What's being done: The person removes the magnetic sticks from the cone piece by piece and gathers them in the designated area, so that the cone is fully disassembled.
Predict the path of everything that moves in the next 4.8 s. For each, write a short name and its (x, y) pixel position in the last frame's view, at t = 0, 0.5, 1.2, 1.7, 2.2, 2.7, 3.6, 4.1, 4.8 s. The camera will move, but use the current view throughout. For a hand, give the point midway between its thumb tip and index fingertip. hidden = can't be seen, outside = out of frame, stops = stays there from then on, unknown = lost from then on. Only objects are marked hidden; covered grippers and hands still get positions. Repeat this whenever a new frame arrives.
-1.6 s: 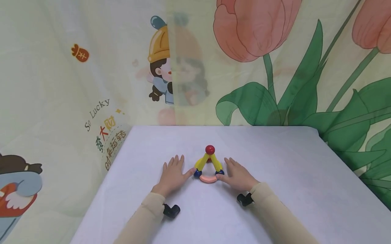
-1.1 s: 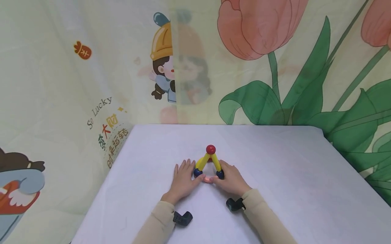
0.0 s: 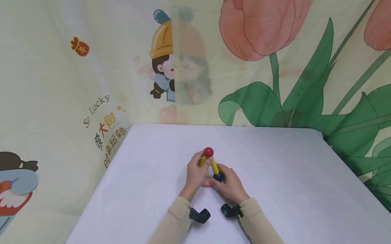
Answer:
red magnetic ball: (208, 152) (208, 152) (209, 150) (209, 150) (214, 146) (235, 148) stops
right hand: (213, 172) (208, 151) (206, 152) (206, 150) (214, 146) (233, 148) (233, 149) (234, 148) (222, 155)

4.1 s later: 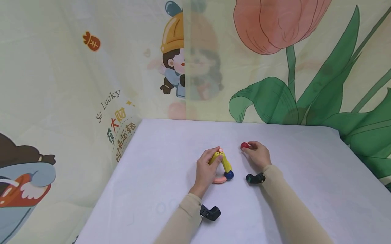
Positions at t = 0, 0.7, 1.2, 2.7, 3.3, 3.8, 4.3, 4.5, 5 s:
straight yellow magnetic stick: (226, 162) (226, 162) (224, 160) (246, 175) (237, 184) stops
straight yellow magnetic stick: (214, 158) (214, 158) (213, 158) (197, 172) (183, 171) stops
straight pink magnetic stick: (221, 150) (220, 151) (221, 151) (217, 154) (217, 154) (217, 154) (216, 160) (214, 166) (216, 163)
left hand: (221, 153) (221, 152) (221, 152) (193, 167) (221, 175) (215, 158) (220, 160) (218, 167) (227, 177)
right hand: (245, 146) (233, 153) (221, 157) (239, 176) (229, 183) (229, 185) (229, 184) (229, 185) (235, 187)

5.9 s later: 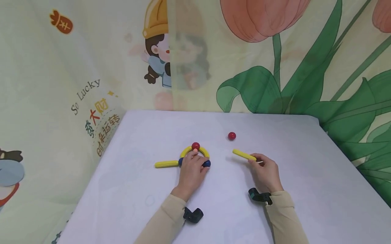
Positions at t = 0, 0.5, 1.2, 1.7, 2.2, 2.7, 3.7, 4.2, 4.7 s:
straight yellow magnetic stick: (244, 155) (248, 149) (258, 146) stops
straight pink magnetic stick: (195, 151) (195, 151) (195, 151) (195, 151) (195, 151) (195, 151) (196, 155) (199, 159) (226, 156)
left hand: (208, 164) (208, 164) (209, 164) (209, 164) (205, 158) (190, 159) (195, 144) stops
right hand: (249, 159) (254, 151) (263, 148) (264, 147) (240, 155) (207, 167) (189, 170) (201, 162) (231, 157)

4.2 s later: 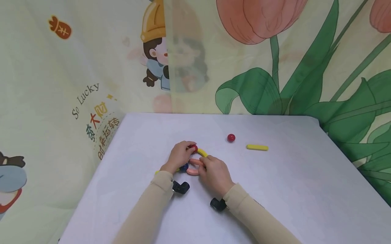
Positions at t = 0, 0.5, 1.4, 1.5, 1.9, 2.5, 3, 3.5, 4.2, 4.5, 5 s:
straight yellow magnetic stick: (156, 172) (156, 172) (156, 172) (156, 172) (156, 172) (156, 172) (156, 172) (174, 188) (197, 183) (204, 180) (208, 176)
straight pink magnetic stick: (197, 162) (225, 158) (259, 156) stops
blue magnetic ball: hidden (207, 165) (207, 165) (207, 165) (207, 165) (207, 165) (207, 165) (209, 163) (196, 148) (193, 147) (191, 147)
curved pink magnetic stick: (193, 172) (193, 172) (193, 172) (193, 172) (193, 172) (193, 172) (193, 172) (203, 173) (200, 159) (199, 156) (198, 156)
blue magnetic ball: (184, 167) (184, 167) (184, 167) (184, 167) (184, 167) (184, 167) (184, 167) (189, 176) (193, 168) stops
red magnetic ball: (194, 148) (193, 150) (192, 151) (192, 151) (192, 151) (192, 151) (191, 151) (189, 153) (176, 154) (174, 155) (172, 156)
curved yellow magnetic stick: (203, 153) (203, 153) (203, 153) (203, 153) (203, 153) (203, 153) (203, 153) (201, 155) (186, 148) (182, 148) (180, 149)
curved yellow magnetic stick: (185, 154) (185, 154) (185, 154) (185, 154) (185, 154) (185, 154) (185, 154) (184, 163) (183, 166) (185, 168) (187, 168)
left hand: (194, 147) (193, 149) (191, 149) (191, 149) (191, 149) (191, 149) (180, 158) (183, 163) (186, 169) (191, 166) (194, 167)
right hand: (200, 164) (230, 159) (266, 158) (266, 158) (266, 157) (267, 156) (251, 162) (197, 181) (195, 181) (204, 185) (209, 182)

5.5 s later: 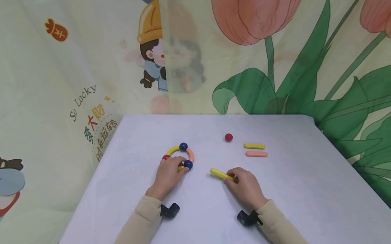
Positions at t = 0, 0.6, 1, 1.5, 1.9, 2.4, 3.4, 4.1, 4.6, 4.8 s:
straight yellow magnetic stick: (222, 175) (255, 167) (259, 163) stops
blue magnetic ball: (183, 146) (187, 147) (187, 147) (187, 147) (190, 148) (201, 155) (204, 159) (215, 149) (215, 139) (215, 138)
curved pink magnetic stick: (191, 155) (194, 155) (194, 155) (194, 155) (196, 157) (204, 167) hidden (204, 168) stops
blue magnetic ball: (188, 165) (191, 165) (191, 165) (191, 166) (192, 167) (196, 175) hidden hidden hidden hidden
red magnetic ball: (166, 158) (169, 159) (169, 159) (169, 159) (172, 158) (180, 159) stops
curved yellow magnetic stick: (173, 150) (176, 150) (176, 150) (176, 150) (179, 150) (190, 153) (198, 156) stops
curved yellow magnetic stick: (180, 167) (183, 169) (183, 169) (182, 169) (184, 169) (186, 174) hidden hidden hidden hidden
left hand: (186, 166) (189, 167) (190, 167) (190, 167) (191, 168) (195, 174) (200, 163) stops
right hand: (225, 179) (259, 169) (263, 165) (263, 162) (266, 157) (226, 167) (202, 161) (213, 150) (214, 140) (214, 138)

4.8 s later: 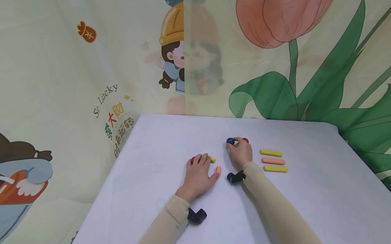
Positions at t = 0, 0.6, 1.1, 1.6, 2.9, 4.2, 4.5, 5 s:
curved pink magnetic stick: (219, 171) (219, 171) (218, 171) (216, 177) (215, 186) (234, 160) (236, 155) (235, 156)
left hand: (214, 165) (214, 165) (214, 165) (211, 163) (205, 179) stops
right hand: (229, 142) (229, 141) (229, 145) (216, 168) (217, 186) (235, 160) stops

